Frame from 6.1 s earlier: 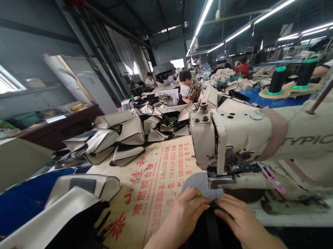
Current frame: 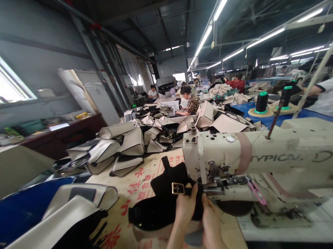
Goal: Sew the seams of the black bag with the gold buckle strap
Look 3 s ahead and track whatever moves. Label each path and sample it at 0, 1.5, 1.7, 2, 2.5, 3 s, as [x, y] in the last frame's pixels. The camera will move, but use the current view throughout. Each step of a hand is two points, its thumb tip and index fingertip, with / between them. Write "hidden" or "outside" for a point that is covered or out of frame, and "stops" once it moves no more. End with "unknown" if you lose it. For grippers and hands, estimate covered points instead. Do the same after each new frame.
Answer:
black and beige bag with gold buckle strap: [166, 207] [163, 206] [163, 206] [163, 205] [164, 203] [164, 200]
left hand: [196, 186]/[197, 190] [195, 185]/[196, 191] [195, 185]/[196, 190] [195, 185]/[196, 190] [195, 184]/[197, 186] [194, 183]/[196, 184]

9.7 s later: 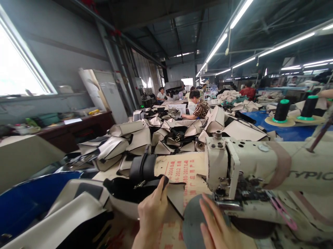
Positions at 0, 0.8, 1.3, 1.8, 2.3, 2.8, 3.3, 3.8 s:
black and beige bag with gold buckle strap: [139, 195] [169, 181] [180, 220] outside outside outside [207, 248] outside
left hand: [165, 187]/[164, 177] [197, 184]/[201, 174] unknown
right hand: [203, 222]/[199, 197] [215, 194]/[213, 190] [156, 233]/[154, 211] outside/[199, 230] [223, 243]/[213, 236] [221, 237]/[222, 248] [216, 232]/[207, 225] [215, 225]/[211, 229]

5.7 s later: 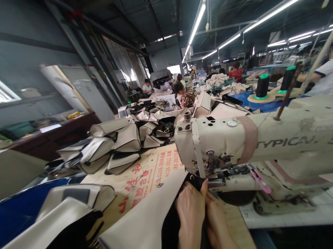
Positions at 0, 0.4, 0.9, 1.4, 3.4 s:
black and beige bag with gold buckle strap: [161, 221] [161, 211] [159, 216] [161, 217] [170, 222]
left hand: [203, 181]/[192, 190] [196, 179]/[194, 183] [200, 180]/[193, 188] [197, 178]/[195, 188] [197, 179]/[189, 194]

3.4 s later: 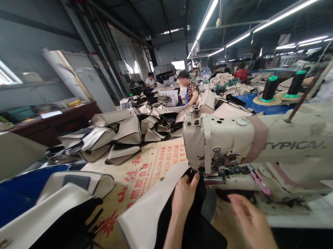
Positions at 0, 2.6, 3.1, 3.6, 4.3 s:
black and beige bag with gold buckle strap: [169, 214] [176, 209] [175, 202] [147, 215] [136, 241]
left hand: [197, 175]/[189, 189] [188, 182]/[186, 171] [185, 186]/[187, 176] [163, 216]/[161, 207] [152, 237]/[154, 226]

